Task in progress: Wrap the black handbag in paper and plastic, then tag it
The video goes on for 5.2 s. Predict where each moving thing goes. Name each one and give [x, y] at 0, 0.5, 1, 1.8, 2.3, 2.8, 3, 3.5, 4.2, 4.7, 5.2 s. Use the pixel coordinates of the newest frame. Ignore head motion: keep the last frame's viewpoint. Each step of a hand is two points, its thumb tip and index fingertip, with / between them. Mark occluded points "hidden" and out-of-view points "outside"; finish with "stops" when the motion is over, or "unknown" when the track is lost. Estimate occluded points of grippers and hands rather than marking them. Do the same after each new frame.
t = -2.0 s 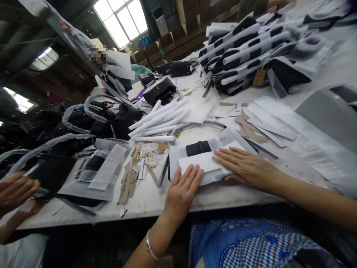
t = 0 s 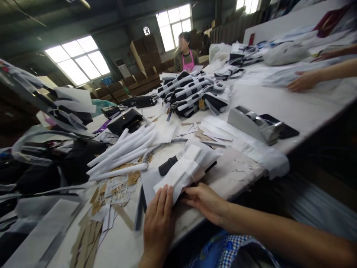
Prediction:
black handbag in white wrapping: [177, 173] [179, 171] [181, 169] [178, 169] [178, 169] [178, 170] [177, 168] [175, 166] [171, 165] [176, 165] [184, 160]
translucent white wrapping strip: hidden hidden hidden hidden [258, 150] [264, 151] [258, 155] [239, 161] [213, 196] [207, 195] [212, 206]
right hand: [183, 192]/[182, 187] [242, 154]/[234, 147] [247, 144]/[240, 143] [237, 143]/[237, 145] [252, 159]/[246, 154] [248, 139]/[242, 140] [240, 139]/[233, 143] [226, 155]/[225, 155] [206, 191]/[194, 181] [215, 202]/[204, 183] [211, 202]/[202, 185]

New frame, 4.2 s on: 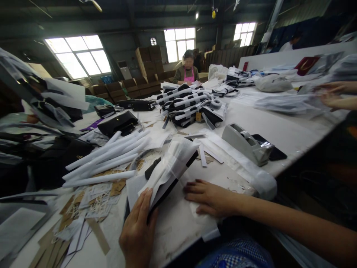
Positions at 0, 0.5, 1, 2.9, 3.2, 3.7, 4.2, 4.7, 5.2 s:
black handbag in white wrapping: [163, 177] [168, 178] [177, 173] [189, 187] [189, 190] [190, 187] [191, 188] [194, 188] [195, 189]
translucent white wrapping strip: [204, 216] [198, 215] [202, 228] [165, 161] [164, 167] [179, 196] [185, 200] [189, 206] [198, 224]
left hand: [152, 206]/[148, 191] [157, 207]/[159, 191] [166, 200]/[169, 186] [185, 217]/[192, 207] [183, 223]/[192, 208] [185, 223]/[190, 209] [181, 222]/[183, 209] [182, 221]/[189, 207] [183, 221]/[191, 207]
right hand: [196, 210]/[185, 196] [206, 223]/[195, 200] [201, 223]/[192, 202] [156, 158]/[160, 155] [159, 161]/[160, 159] [194, 202]/[180, 206] [200, 213]/[187, 215] [227, 222]/[218, 220] [219, 248]/[207, 251]

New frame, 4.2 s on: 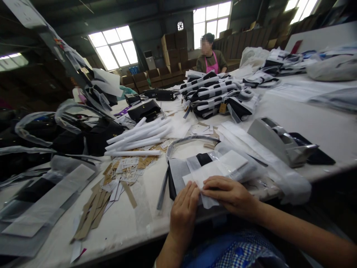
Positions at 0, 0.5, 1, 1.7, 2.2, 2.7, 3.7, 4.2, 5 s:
translucent white wrapping strip: [202, 182] [206, 189] [213, 205] [211, 199] [219, 221] [218, 224] [197, 173] [197, 170] [203, 170]
left hand: [196, 198]/[199, 189] [197, 199]/[205, 189] [198, 199]/[207, 188] [198, 201]/[206, 187] [205, 201]/[205, 188] [200, 198]/[207, 188] [195, 196]/[201, 192] [195, 195]/[203, 186] [193, 195]/[206, 183]
right hand: [216, 196]/[203, 193] [242, 211]/[233, 205] [230, 228]/[219, 226] [230, 214]/[221, 215] [234, 231]/[222, 228] [233, 232]/[221, 227] [204, 177]/[206, 180] [203, 174]/[201, 166] [288, 134]/[286, 131]

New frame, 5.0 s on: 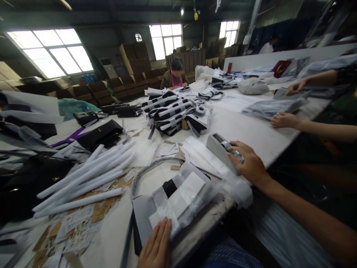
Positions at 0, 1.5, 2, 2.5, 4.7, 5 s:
black handbag in white wrapping: [174, 203] hidden hidden [172, 204] [169, 207] [167, 210]
piece of clear tape: hidden [248, 169] [246, 170] [256, 167] hidden [162, 228]
right hand: [228, 155]/[227, 151] [255, 166]/[252, 169] [252, 168]/[249, 171] [274, 168]/[261, 167] unknown

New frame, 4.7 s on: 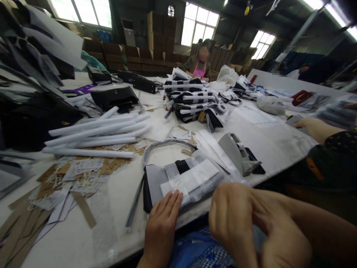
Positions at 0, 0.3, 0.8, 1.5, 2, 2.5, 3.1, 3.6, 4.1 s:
black handbag in white wrapping: [184, 181] [184, 183] [185, 183] [187, 181] [183, 182] [183, 182] [184, 184] [167, 186] [187, 194]
piece of clear tape: hidden [184, 194] [176, 183] [172, 177] [174, 180] [175, 188] [175, 188] hidden hidden
left hand: [172, 211]/[182, 195] [174, 209]/[182, 194] [174, 211]/[182, 195] [177, 211]/[183, 196] [176, 211]/[183, 197] [176, 214]/[185, 199] [156, 188]/[147, 171] [161, 218]/[147, 200] [155, 229]/[168, 199]

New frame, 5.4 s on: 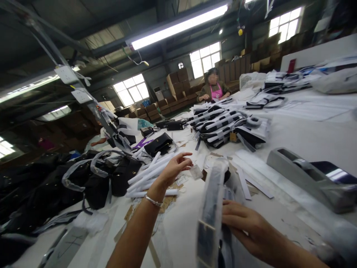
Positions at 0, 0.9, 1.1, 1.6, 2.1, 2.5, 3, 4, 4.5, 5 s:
black handbag in white wrapping: [223, 220] [220, 230] [220, 230] [220, 230] [220, 230] [220, 230] [220, 230] [220, 230] [220, 230] [220, 238]
brown hang tag with string: [196, 172] [244, 189] [251, 189] [259, 200] [240, 246] outside outside outside outside outside
left hand: [194, 160]/[193, 155] [242, 164]/[229, 147] [251, 168]/[234, 149] [262, 177]/[242, 149] unknown
right hand: [229, 222]/[215, 221] [246, 201]/[242, 200] [248, 203]/[249, 201] [249, 203]/[244, 189] [236, 253]/[226, 240] outside outside outside outside outside/[175, 250]

